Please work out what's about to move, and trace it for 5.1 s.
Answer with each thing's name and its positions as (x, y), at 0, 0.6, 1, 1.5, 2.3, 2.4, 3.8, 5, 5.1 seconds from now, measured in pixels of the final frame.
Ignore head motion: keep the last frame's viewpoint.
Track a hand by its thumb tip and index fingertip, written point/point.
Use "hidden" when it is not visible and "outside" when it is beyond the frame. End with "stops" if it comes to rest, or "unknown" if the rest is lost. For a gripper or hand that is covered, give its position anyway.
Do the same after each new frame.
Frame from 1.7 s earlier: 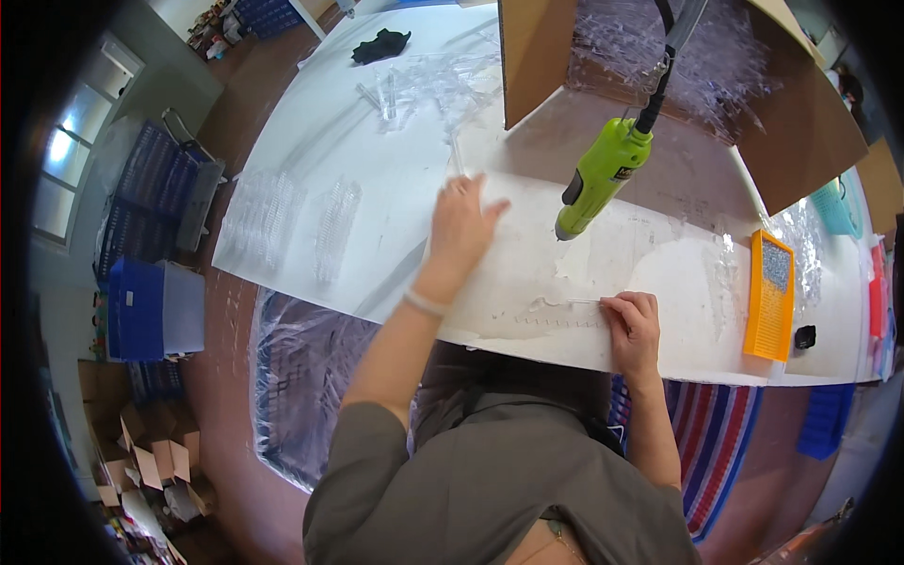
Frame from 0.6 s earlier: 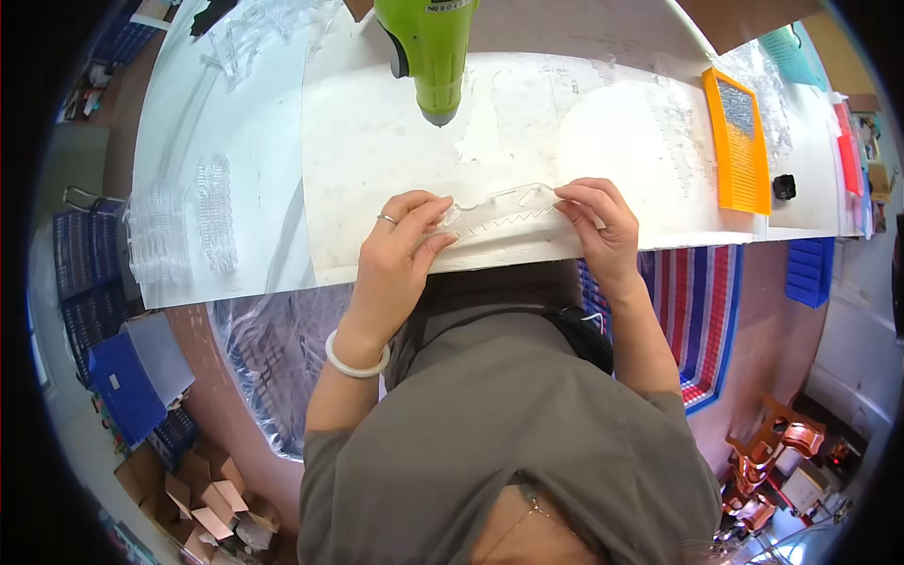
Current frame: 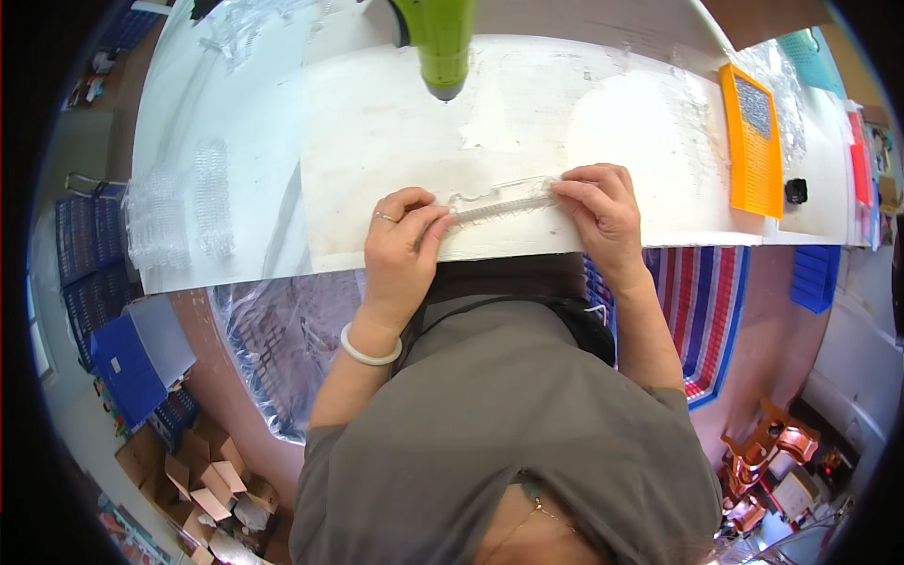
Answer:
clear zigzag plastic side plate: (500, 195) (505, 200) (511, 203) (511, 203) (511, 203) (511, 203) (511, 203) (510, 212) (514, 210)
clear zigzag plastic side plate: hidden hidden (704, 118) (626, 149) (507, 193) (505, 192) (503, 195) (511, 202) (515, 200)
left hand: (444, 219)/(441, 210) (438, 223)/(433, 212) (432, 218)/(428, 200) (485, 238)/(483, 195) (448, 205)/(453, 188) (447, 200)/(451, 185) (440, 203)/(455, 191) (471, 225)/(467, 198) (481, 222)/(479, 192)
right hand: (563, 198)/(559, 187) (557, 208)/(560, 194) (689, 122)/(708, 115) (677, 160)/(702, 146) (567, 183)/(562, 178) (564, 179)/(561, 177) (552, 184)/(558, 185) (557, 214)/(561, 192) (559, 216)/(561, 193)

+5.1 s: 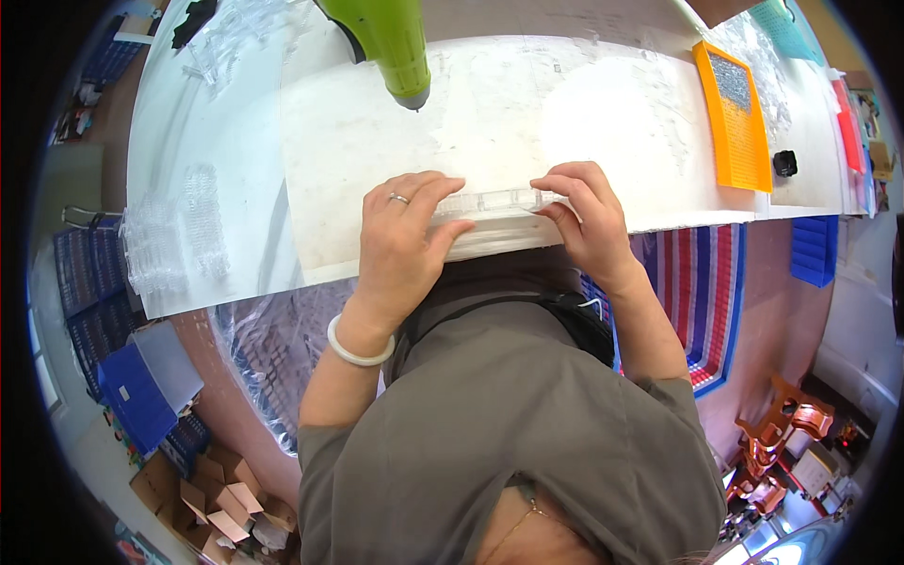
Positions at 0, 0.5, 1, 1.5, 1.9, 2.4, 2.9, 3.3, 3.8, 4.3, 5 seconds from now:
clear zigzag plastic side plate: (494, 206) (495, 212) (486, 211) (476, 218) (466, 207) (423, 212) (209, 229) hidden hidden hidden hidden
clear ribbed plastic strip: (494, 202) (495, 208) (486, 208) (476, 215) (466, 202) (423, 209) (208, 226) hidden hidden hidden hidden
clear zigzag plastic side plate: (494, 196) (495, 202) (486, 202) (475, 211) (464, 198) (418, 206) (205, 227) hidden hidden hidden hidden
stack of clear plastic assemblies: (206, 222) (206, 222) (206, 222) (206, 222) (206, 222) (206, 222) (206, 222) (197, 209) (184, 203) (187, 217) (182, 226)
left hand: (463, 221)/(457, 192) (469, 218)/(468, 200) (470, 224)/(466, 191) (447, 232)/(444, 208) (417, 213)/(409, 209) (372, 237)/(365, 224) (195, 226)/(193, 227) (233, 238)/(203, 230) (208, 246)/(184, 238) (186, 249)/(166, 240) (199, 238)/(172, 239)
right hand: (540, 208)/(540, 185) (535, 213)/(524, 190) (520, 219)/(514, 194) (517, 221)/(512, 196) (513, 215)/(508, 188) (505, 217)/(500, 158) (524, 196)/(516, 166) (524, 192)/(515, 164) (530, 190)/(522, 167) (503, 198)/(501, 176) (522, 193)/(513, 168)

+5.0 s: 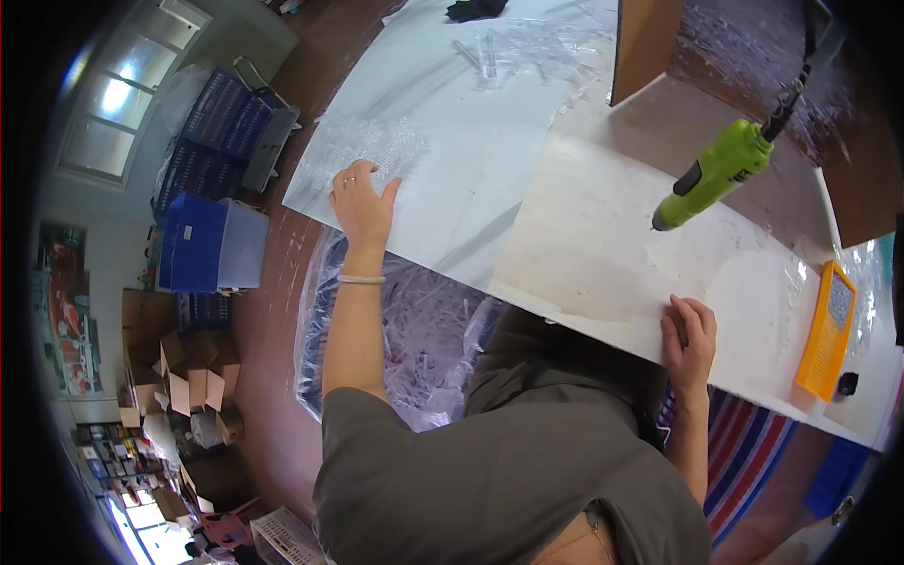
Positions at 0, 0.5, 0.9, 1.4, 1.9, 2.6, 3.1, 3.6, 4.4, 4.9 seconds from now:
clear zigzag plastic side plate: hidden hidden hidden (768, 247) (710, 296) (663, 300) stops
clear ribbed plastic strip: hidden hidden hidden hidden hidden hidden (519, 135) (625, 308) (653, 307) (652, 308)
left hand: (397, 183)/(376, 165) (413, 159)/(390, 137) (493, 206)/(478, 178) (589, 287)/(594, 268) (648, 320)/(661, 298) (591, 159)/(594, 144) (521, 138)/(521, 129) (569, 281)/(584, 273) (607, 286)/(610, 279) (606, 289)/(610, 281)
right hand: (671, 322)/(677, 300) (673, 324)/(681, 304) (696, 301)/(705, 281) (760, 239)/(765, 240) (681, 317)/(683, 316) (691, 317)/(697, 306) (693, 324)/(699, 311) (662, 336)/(674, 321) (691, 327)/(696, 317) (689, 326)/(694, 319)

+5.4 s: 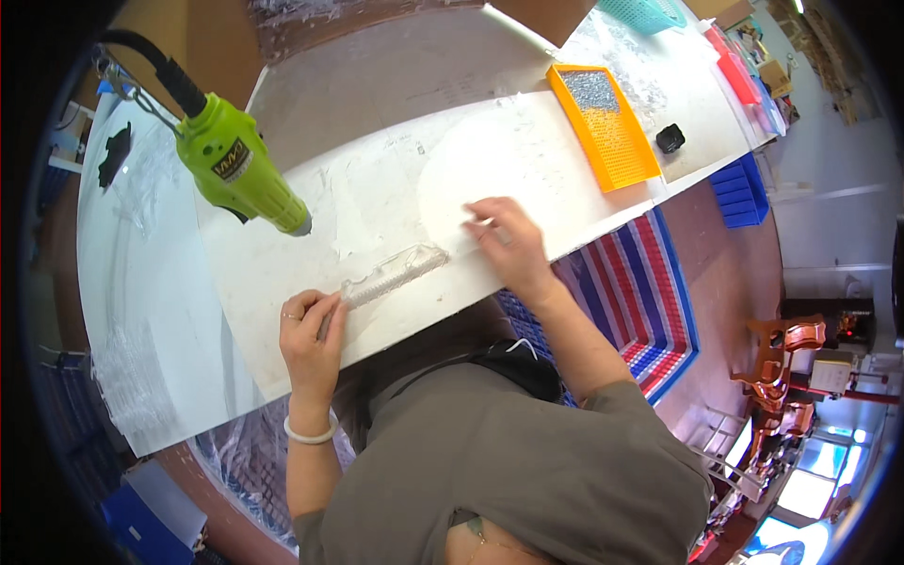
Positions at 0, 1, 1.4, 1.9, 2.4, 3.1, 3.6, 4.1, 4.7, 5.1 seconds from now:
clear zigzag plastic side plate: hidden (394, 326) (394, 286) (388, 262) stops
left hand: (339, 311)/(333, 300) (351, 346)/(352, 333) (352, 323)/(349, 302) (340, 284)/(341, 269) (344, 292)/(346, 279) stops
right hand: (472, 227)/(473, 208) (462, 299)/(454, 314) (443, 264)/(436, 256) (434, 241)/(433, 239) stops

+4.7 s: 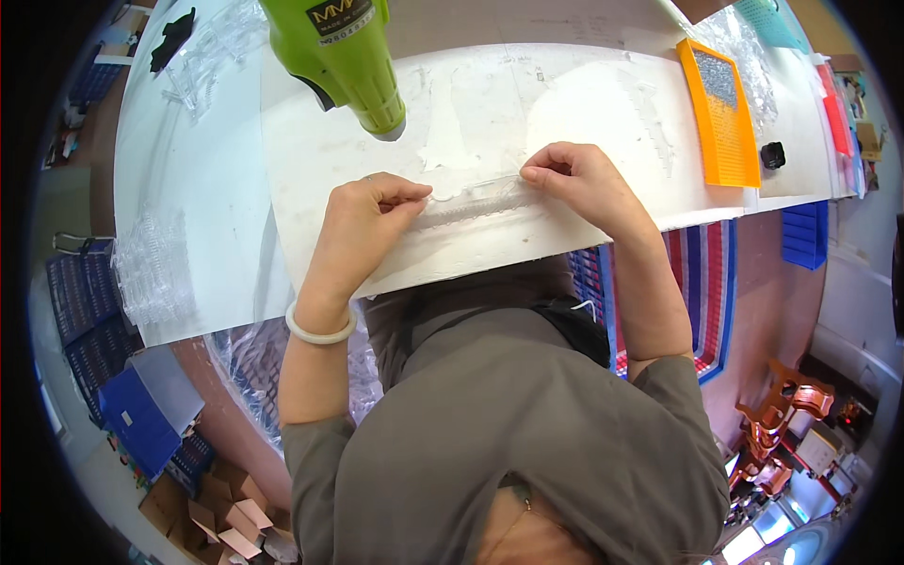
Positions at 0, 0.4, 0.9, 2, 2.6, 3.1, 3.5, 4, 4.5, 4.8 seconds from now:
clear zigzag plastic side plate: (476, 208) (476, 208) (476, 208) (493, 203) (493, 222) (488, 240) (492, 243) (481, 241) (467, 232) (453, 259)
clear ribbed plastic strip: (476, 212) (476, 212) (476, 212) (491, 203) (492, 212) (488, 232) (491, 236) (481, 234) (469, 227) (460, 252)
clear zigzag plastic side plate: (476, 191) (478, 191) (477, 195) (494, 188) (492, 203) (488, 227) (491, 231) (481, 229) (467, 221) (456, 248)
left hand: (414, 208)/(421, 194) (418, 204)/(423, 191) (417, 210)/(427, 196) (468, 194)/(463, 186) (470, 217)/(466, 191) (468, 245)/(466, 219) (470, 244)/(467, 228) (444, 249)/(443, 220) (426, 234)/(424, 207) (441, 257)/(435, 220)
right hand: (527, 174)/(530, 175) (530, 174)/(530, 174) (529, 175)/(528, 175) (526, 175)/(529, 174) (530, 203)/(535, 193) (522, 229)/(516, 206) (527, 235)/(519, 214) (520, 233)/(522, 212) (523, 235)/(526, 214) (519, 243)/(520, 223)

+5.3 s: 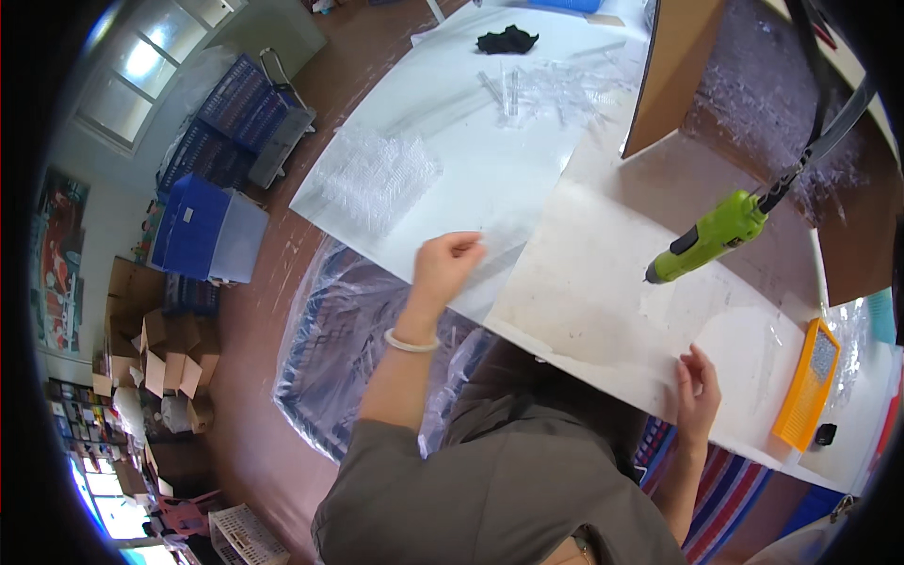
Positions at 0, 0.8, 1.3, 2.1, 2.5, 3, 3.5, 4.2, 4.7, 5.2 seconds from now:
clear zigzag plastic side plate: (494, 246) (478, 240) (467, 237) stops
clear ribbed plastic strip: (494, 243) (478, 239) (467, 237) stops
clear zigzag plastic side plate: (494, 240) (476, 236) (465, 234) stops
bunch of clear plastic plates: hidden hidden (673, 177) (670, 250) stops
clear zigzag plastic side plate: hidden hidden hidden (722, 295) (745, 345) (653, 364) (644, 355) stops
clear ribbed plastic strip: hidden hidden hidden hidden hidden hidden hidden (563, 151) (571, 331) (588, 348)
left hand: (481, 252)/(477, 241) (609, 199)/(609, 185) (676, 199)/(682, 175) (595, 315)/(614, 302) (613, 368)/(632, 360) (616, 346)/(622, 339) (595, 181)/(591, 173) (552, 166)/(558, 156) (554, 330)/(567, 320) (613, 377)/(628, 355)
right hand: (677, 372)/(690, 347) (668, 368)/(677, 355) (660, 369)/(666, 361) (724, 297)/(731, 295) (737, 370)/(736, 365) (662, 383)/(679, 367) (691, 359)/(695, 347) (689, 364)/(689, 354) (662, 352)/(677, 335) (626, 390)/(637, 376)

